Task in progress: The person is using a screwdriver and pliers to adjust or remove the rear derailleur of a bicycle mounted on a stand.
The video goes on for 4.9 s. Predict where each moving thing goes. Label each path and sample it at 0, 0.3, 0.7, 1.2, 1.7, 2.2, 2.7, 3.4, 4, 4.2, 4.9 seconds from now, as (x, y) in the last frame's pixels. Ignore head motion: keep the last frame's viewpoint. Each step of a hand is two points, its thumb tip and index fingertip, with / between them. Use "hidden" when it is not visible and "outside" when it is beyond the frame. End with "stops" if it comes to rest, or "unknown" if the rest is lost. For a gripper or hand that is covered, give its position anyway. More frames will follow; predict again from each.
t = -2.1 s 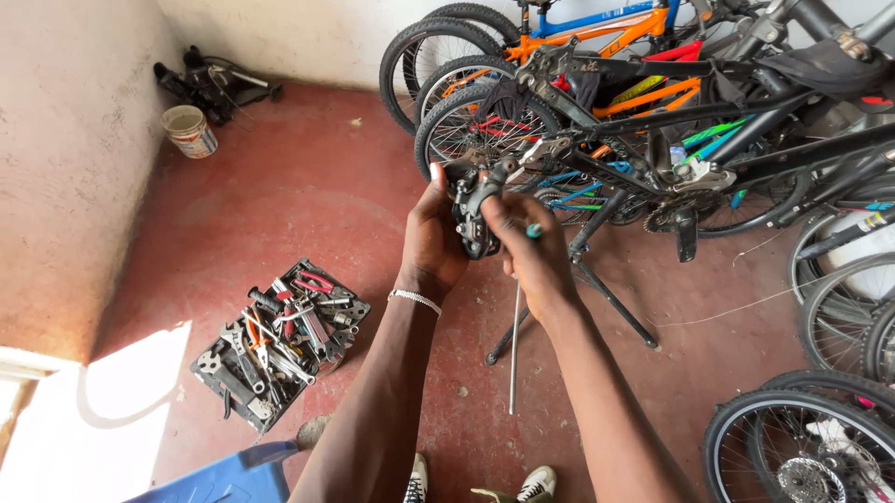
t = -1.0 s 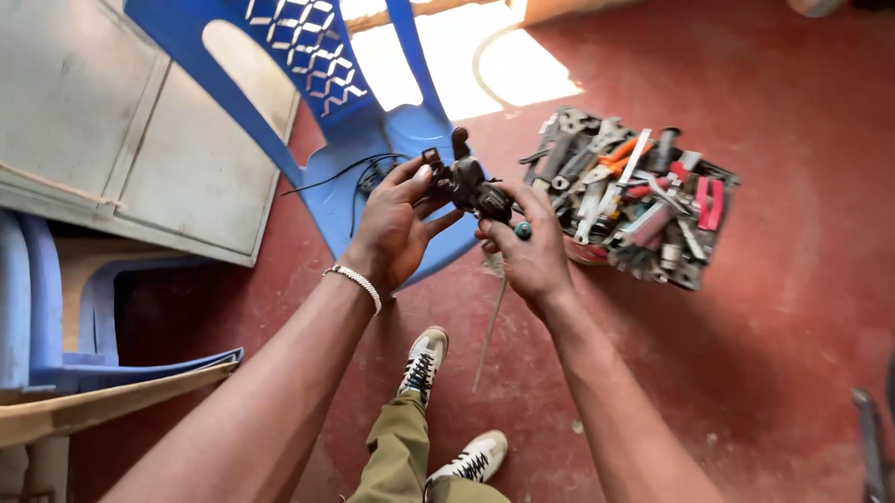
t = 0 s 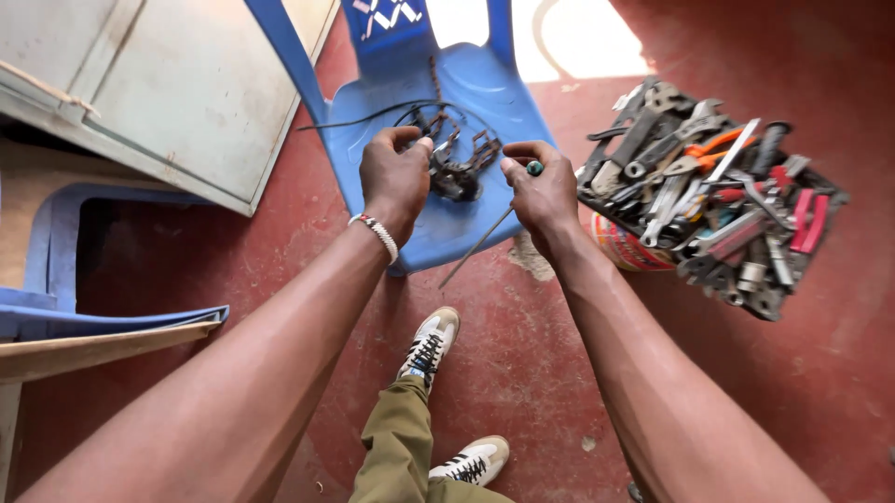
teal T-handle hex wrench: (509, 210) (745, 207) hidden hidden hidden hidden hidden hidden hidden hidden hidden
left hand: (432, 142)/(420, 134) (790, 87)/(744, 83) unknown
right hand: (507, 163)/(506, 154) (706, 184)/(718, 153) unknown

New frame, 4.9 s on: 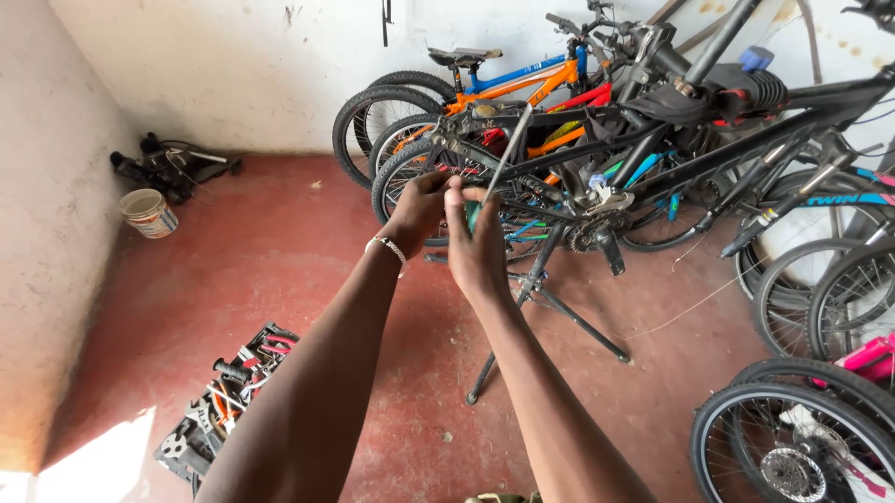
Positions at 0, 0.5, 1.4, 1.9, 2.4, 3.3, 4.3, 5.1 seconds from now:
teal T-handle hex wrench: (485, 203) (474, 219) (488, 232) (480, 223) (497, 228) (479, 246) (466, 242) (499, 237)
left hand: (458, 179)/(464, 181) (458, 184)/(465, 186) (466, 203)/(466, 185) (460, 201)/(461, 187) (457, 198)/(461, 185) (449, 200)/(459, 180) (456, 208)/(462, 194) (455, 190)/(463, 183)
right hand: (455, 192)/(464, 198) (464, 217)/(456, 202) (477, 237)/(487, 226) (491, 228)/(509, 224) (483, 227)/(517, 229) (473, 233)/(469, 241) (448, 226)/(459, 232) (499, 216)/(503, 229)

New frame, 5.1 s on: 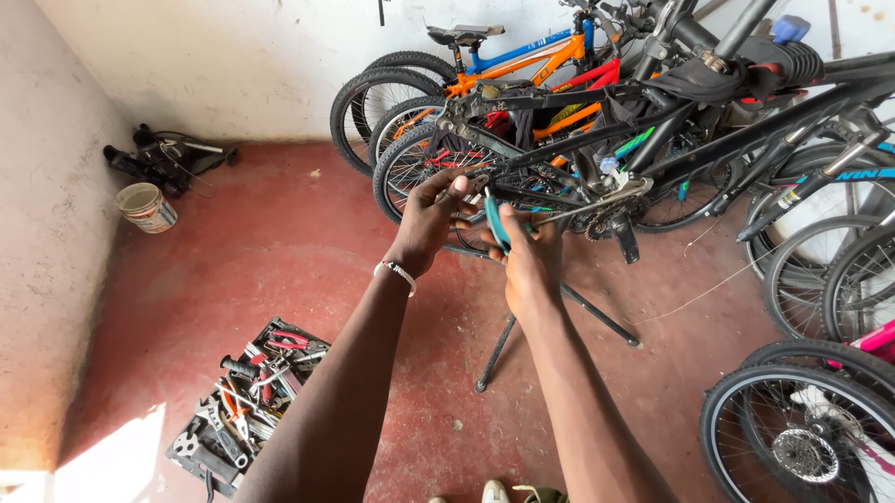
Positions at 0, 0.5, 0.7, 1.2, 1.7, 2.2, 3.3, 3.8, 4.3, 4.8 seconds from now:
teal T-handle hex wrench: (509, 229) (510, 218) (502, 224) (495, 216) (468, 228) (517, 249) (546, 268) (479, 256) (478, 235) (515, 211)
right hand: (509, 207)/(513, 220) (490, 215)/(509, 217) (488, 213)/(503, 218) (495, 199)/(495, 203) (485, 233)/(467, 209) (538, 244)/(566, 219) (555, 248)/(581, 210) (485, 217)/(477, 221) (509, 192)/(485, 214) (498, 207)/(533, 202)

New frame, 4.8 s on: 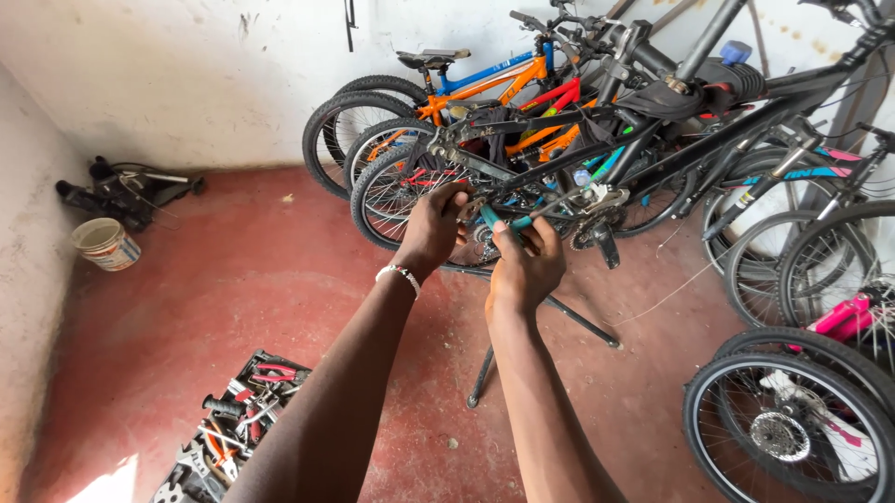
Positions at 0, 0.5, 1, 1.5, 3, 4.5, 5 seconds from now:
teal T-handle hex wrench: (517, 225) (485, 244) (488, 241) (508, 245) (525, 242) (535, 251) (535, 239)
silver derailleur hanger: (471, 211) (468, 213) (472, 216) (478, 213) (491, 214) (501, 223) (479, 220)
left hand: (460, 194)/(473, 192) (468, 198)/(475, 192) (468, 202)/(479, 195) (478, 206)/(485, 197) (492, 208)/(493, 188) (475, 178)/(498, 182) (492, 188)/(493, 194)
right hand: (501, 222)/(533, 215) (495, 250)/(482, 225) (483, 236)/(500, 232) (503, 225)/(511, 230) (513, 241)/(520, 232) (529, 247)/(531, 244) (522, 238)/(522, 235)

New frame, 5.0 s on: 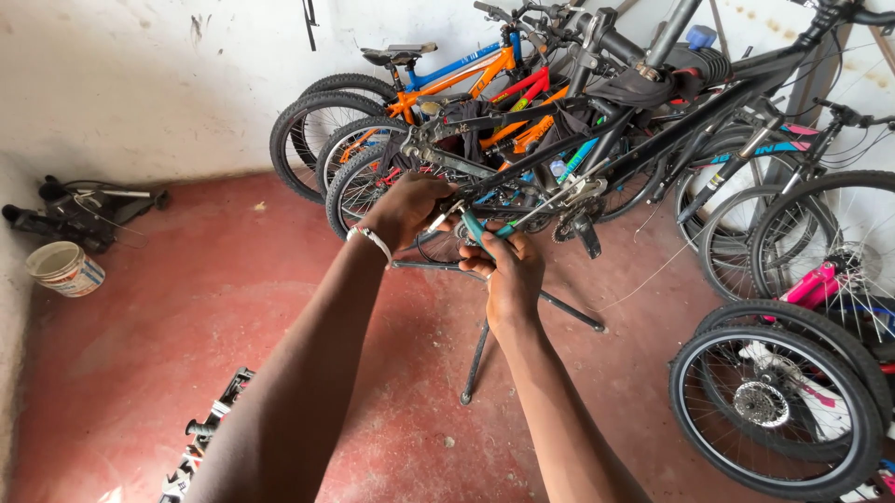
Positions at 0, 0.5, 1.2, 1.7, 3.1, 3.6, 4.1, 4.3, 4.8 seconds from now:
teal T-handle hex wrench: (499, 233) (487, 236) (501, 239) (494, 210) (401, 409) (407, 445) (414, 453) stops
silver derailleur hanger: (443, 218) (415, 364) (395, 465) stops
left hand: (453, 185)/(455, 190) (436, 198)/(449, 211) (411, 195)/(433, 207) (444, 172)/(457, 185) (361, 443)/(345, 413) (383, 479)/(386, 478) (390, 466)/(389, 462) stops
right hand: (486, 233)/(487, 230) (472, 250)/(469, 236) (486, 247)/(485, 232) (476, 218)/(476, 210) (386, 419)/(372, 404) (400, 456)/(395, 439) (402, 464)/(401, 458) (400, 463)/(398, 462) (396, 457)/(395, 453)

